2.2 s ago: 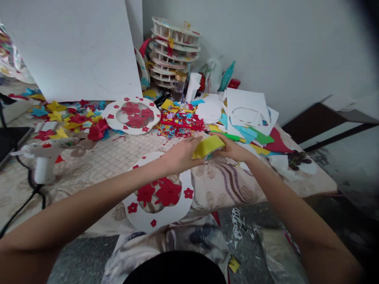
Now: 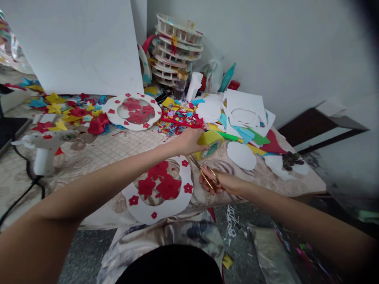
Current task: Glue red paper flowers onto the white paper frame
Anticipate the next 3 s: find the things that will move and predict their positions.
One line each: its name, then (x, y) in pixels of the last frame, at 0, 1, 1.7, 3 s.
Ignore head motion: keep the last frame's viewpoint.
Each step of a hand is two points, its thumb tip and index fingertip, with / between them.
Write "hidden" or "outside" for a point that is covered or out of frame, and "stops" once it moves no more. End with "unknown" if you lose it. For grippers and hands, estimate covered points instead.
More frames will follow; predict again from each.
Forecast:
yellow tape roll: (210, 143) (207, 141) (206, 141) (201, 140)
left hand: (208, 148)/(203, 141) (205, 139)/(198, 137) (204, 138)/(197, 137) (198, 136)/(192, 139)

